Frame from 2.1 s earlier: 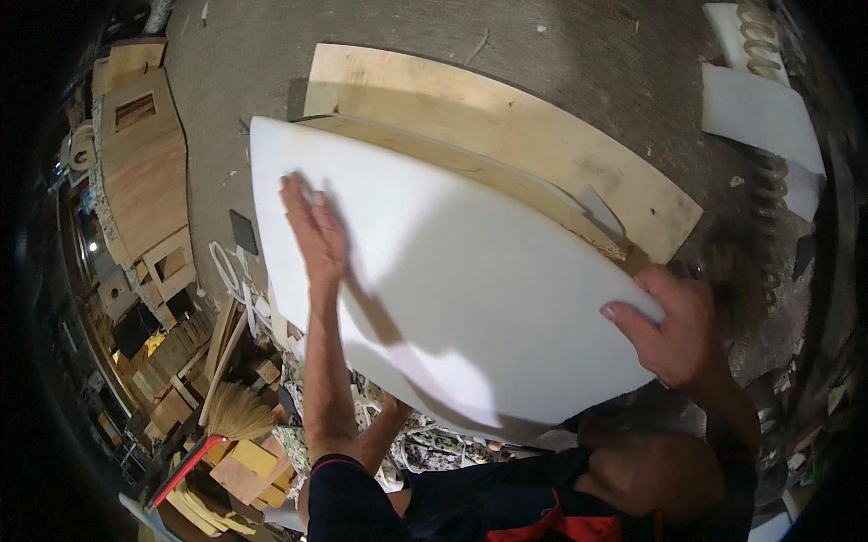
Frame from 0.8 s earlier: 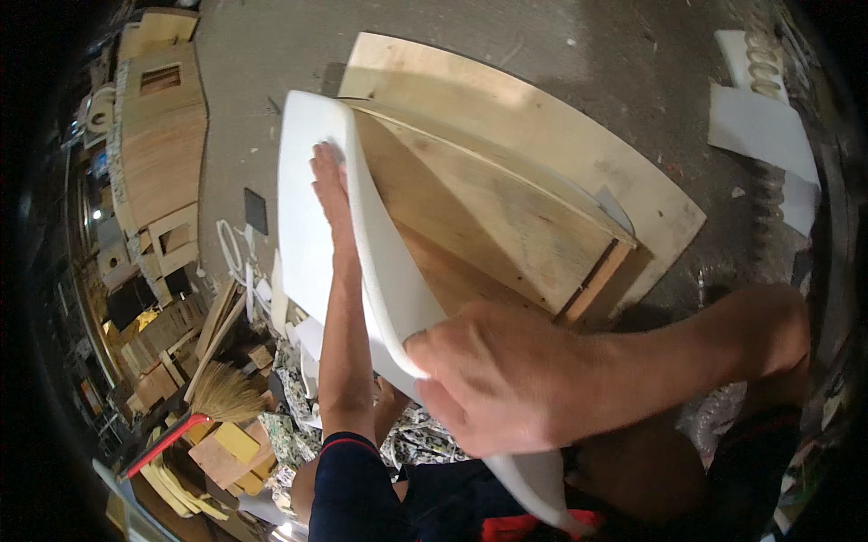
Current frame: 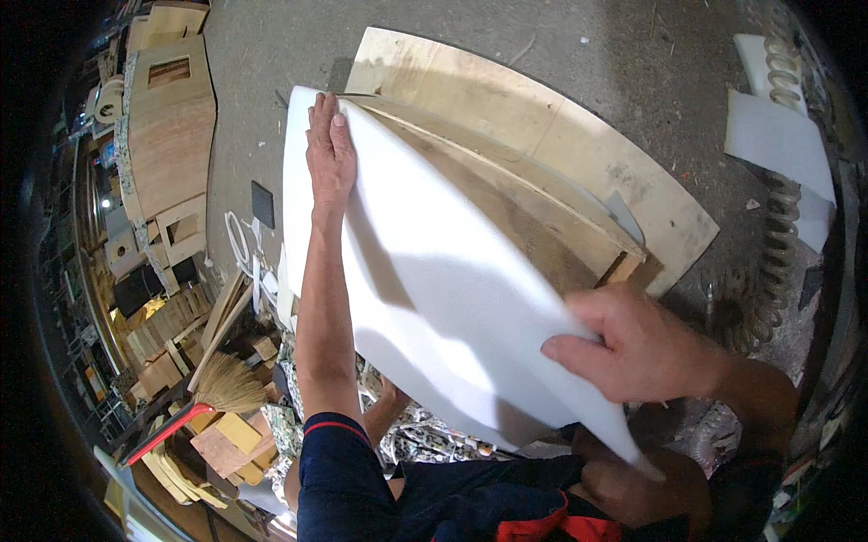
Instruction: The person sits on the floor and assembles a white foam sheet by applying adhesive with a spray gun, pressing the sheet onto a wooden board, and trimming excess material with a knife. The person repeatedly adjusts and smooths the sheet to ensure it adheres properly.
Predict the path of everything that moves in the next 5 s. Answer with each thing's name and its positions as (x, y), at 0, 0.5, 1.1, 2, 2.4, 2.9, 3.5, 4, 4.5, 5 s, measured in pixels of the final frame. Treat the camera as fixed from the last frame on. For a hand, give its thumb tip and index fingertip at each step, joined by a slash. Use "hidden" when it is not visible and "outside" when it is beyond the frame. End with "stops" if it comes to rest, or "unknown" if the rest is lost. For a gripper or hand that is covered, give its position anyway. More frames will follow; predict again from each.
large white foam sheet: (427, 291) (466, 285) (483, 292) (479, 305) (487, 294) (484, 292) (478, 287) (451, 255) (434, 248) (434, 248)
left hand: (338, 117)/(330, 95) (371, 115)/(371, 97) (466, 156)/(451, 140) (535, 218)/(501, 162) (485, 194)/(439, 139) (567, 276)/(512, 186) (600, 298)/(593, 220) (636, 277)/(625, 200) (346, 126)/(321, 102) (263, 239)/(277, 232)
right hand: (551, 348)/(557, 352) (617, 325)/(633, 332) (645, 312)/(652, 318) (647, 341)/(653, 337) (656, 305)/(664, 311) (656, 308)/(662, 307) (649, 274)/(647, 276) (667, 262)/(682, 224) (437, 199)/(411, 131) (385, 151)/(390, 94)

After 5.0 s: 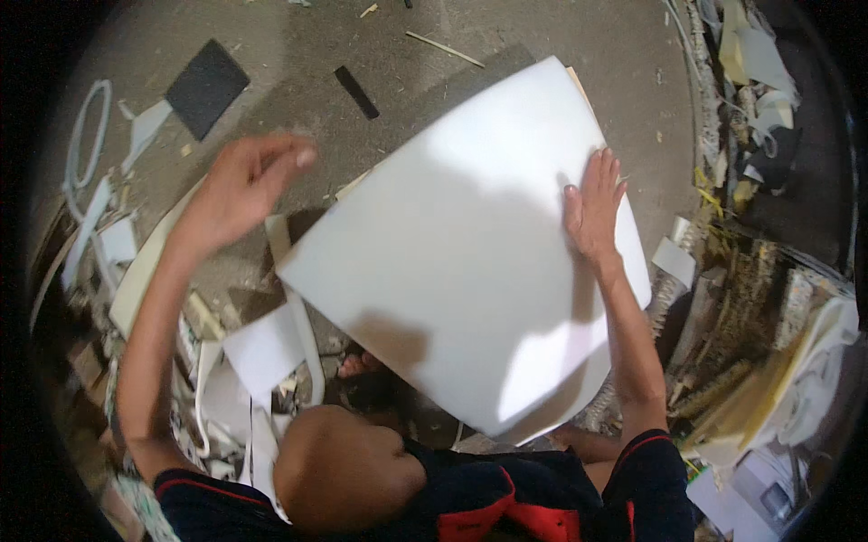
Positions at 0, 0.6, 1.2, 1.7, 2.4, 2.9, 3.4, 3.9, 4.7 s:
large white foam sheet: (475, 257) (475, 257) (497, 265) (490, 262) (478, 256) stops
left hand: (306, 154)/(300, 154) (276, 223)/(289, 213) (345, 232)/(339, 201) (378, 194)/(371, 186) (343, 180)/(333, 173) (343, 169)/(327, 124) (491, 267)/(516, 237) (469, 306)/(495, 271) (479, 329)/(504, 283)
right hand: (567, 184)/(597, 154) (565, 177)/(593, 142) (500, 168)/(535, 118) (463, 179)/(496, 109) (581, 153)/(619, 150) (586, 296)/(614, 311) (520, 379)/(547, 388) (646, 265)/(659, 273) (524, 367)/(564, 373)

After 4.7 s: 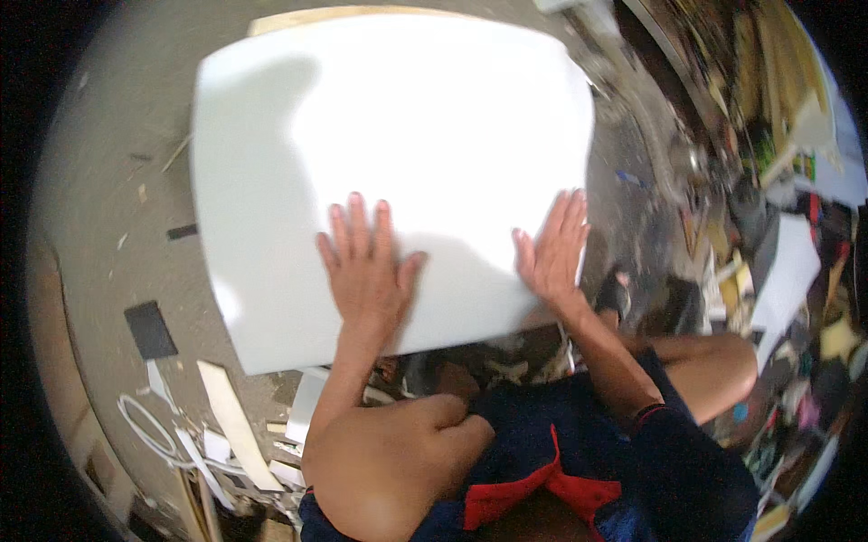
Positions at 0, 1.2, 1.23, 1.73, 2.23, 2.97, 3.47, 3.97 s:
large white foam sheet: (393, 183) (393, 183) (393, 183) (393, 183) (393, 183) (392, 173) (499, 29) outside
left hand: (417, 253)/(380, 202) (301, 147)/(240, 149) (302, 147)/(240, 149) (298, 286)/(241, 284) (282, 393)/(305, 368) (389, 347)/(403, 336) (351, 189)/(380, 164) (328, 132)/(350, 123)
right hand: (519, 229)/(567, 194) (398, 113)/(393, 60) (398, 112)/(394, 60) (396, 110)/(392, 60) (425, 127)/(441, 67) (447, 19)/outside unknown

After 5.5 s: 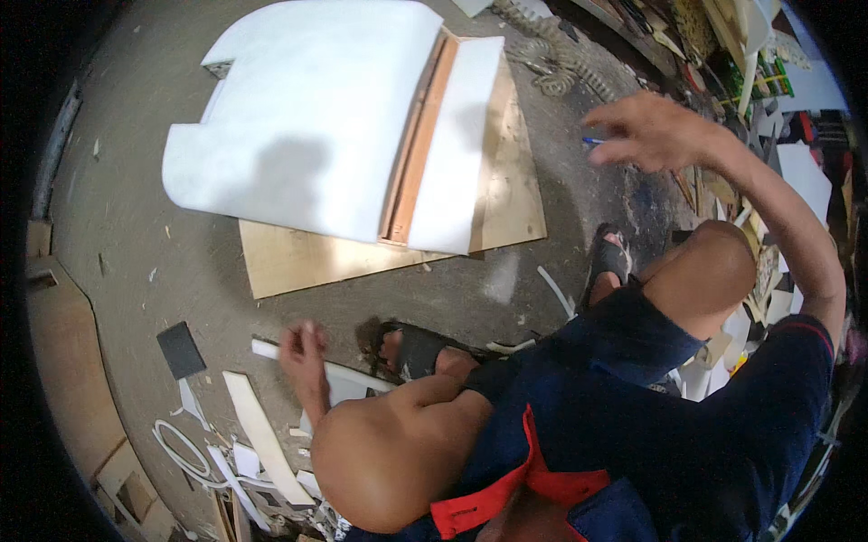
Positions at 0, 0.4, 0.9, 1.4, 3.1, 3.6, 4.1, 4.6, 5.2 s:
metal spray gun: (629, 170) (629, 170) (689, 100) (705, 135) (464, 186) (466, 189) (474, 191) (487, 151) (507, 96)
left hand: (311, 322)/(317, 327) (398, 258)/(383, 243) (497, 272)/(461, 266) (487, 272)/(444, 261) (455, 261)/(433, 252) (452, 258)/(430, 251) (449, 260)/(427, 252) (445, 262)/(424, 256) (461, 246)/(437, 231)
right hand: (595, 158)/(595, 128) (671, 187)/(674, 194) (677, 117)/(677, 117) (702, 117)/(694, 105) (505, 189)/(507, 187) (508, 191)/(509, 188) (519, 190)/(517, 188) (529, 137)/(529, 145) (529, 73)/(527, 85)

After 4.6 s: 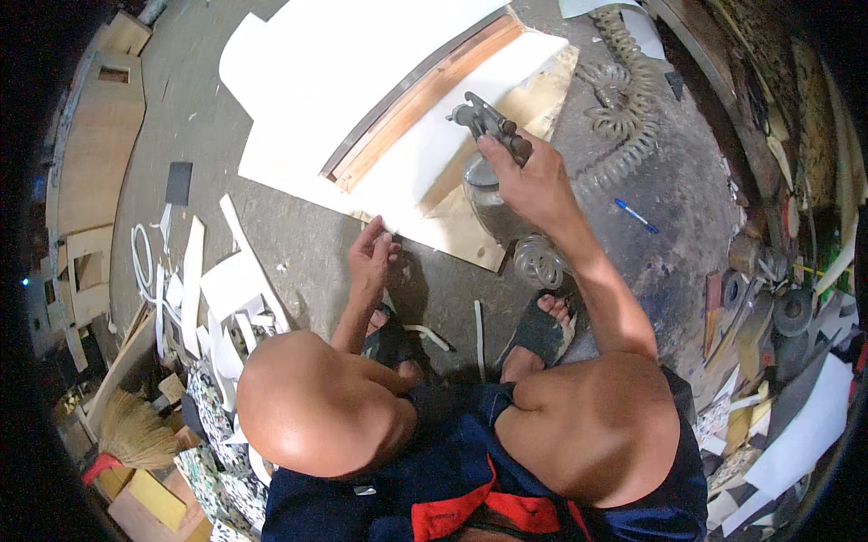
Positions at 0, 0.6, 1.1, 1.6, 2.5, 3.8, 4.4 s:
metal spray gun: (488, 152) (546, 104) (566, 94) (532, 130) (422, 237) (424, 229) (599, 193)
left hand: (387, 234)/(379, 218) (403, 227)/(383, 199) (438, 184)/(453, 156) (433, 205)/(444, 178) (415, 263)/(413, 236) (415, 261)/(413, 243) (436, 255)/(421, 235)
right hand: (484, 138)/(498, 154) (545, 75)/(550, 93) (564, 49)/(572, 75) (539, 85)/(544, 110) (407, 212)/(428, 220) (407, 221)/(431, 220) (623, 188)/(606, 191)

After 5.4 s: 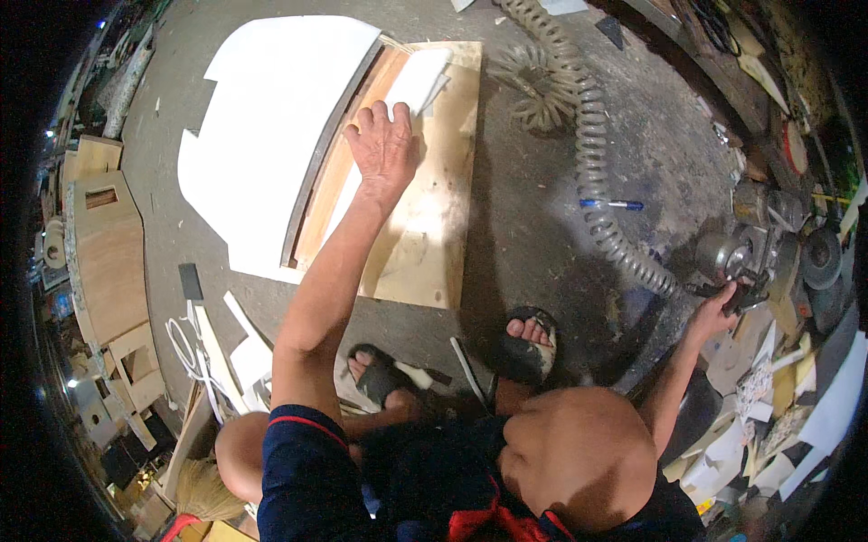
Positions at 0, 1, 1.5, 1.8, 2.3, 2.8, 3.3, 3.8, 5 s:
large white foam sheet: (292, 135) (278, 132) (293, 122) (298, 120) (298, 113) (307, 177) (322, 171) (303, 181) (285, 193)
wooden frame: (332, 156) (383, 86) hidden hidden hidden (322, 223) stops
metal spray gun: (732, 264) (711, 245) (711, 245) (711, 245) (711, 245) hidden hidden hidden hidden
left hand: (414, 141)/(398, 113) (358, 107)/(345, 103) (343, 116)/(327, 114) (339, 120)/(324, 119) (340, 119)/(324, 114) (354, 257)/(346, 264) (341, 232)/(338, 231) (340, 255)/(336, 251) (302, 240)/(294, 249)
right hand: (734, 283)/(733, 274) (582, 243)/(604, 215) (374, 113)/(400, 71) (365, 118)/(393, 73) (364, 117)/(381, 72) (376, 209)/(367, 197) (343, 195)/(346, 192) (345, 241)/(344, 238) (326, 241)/(324, 238)

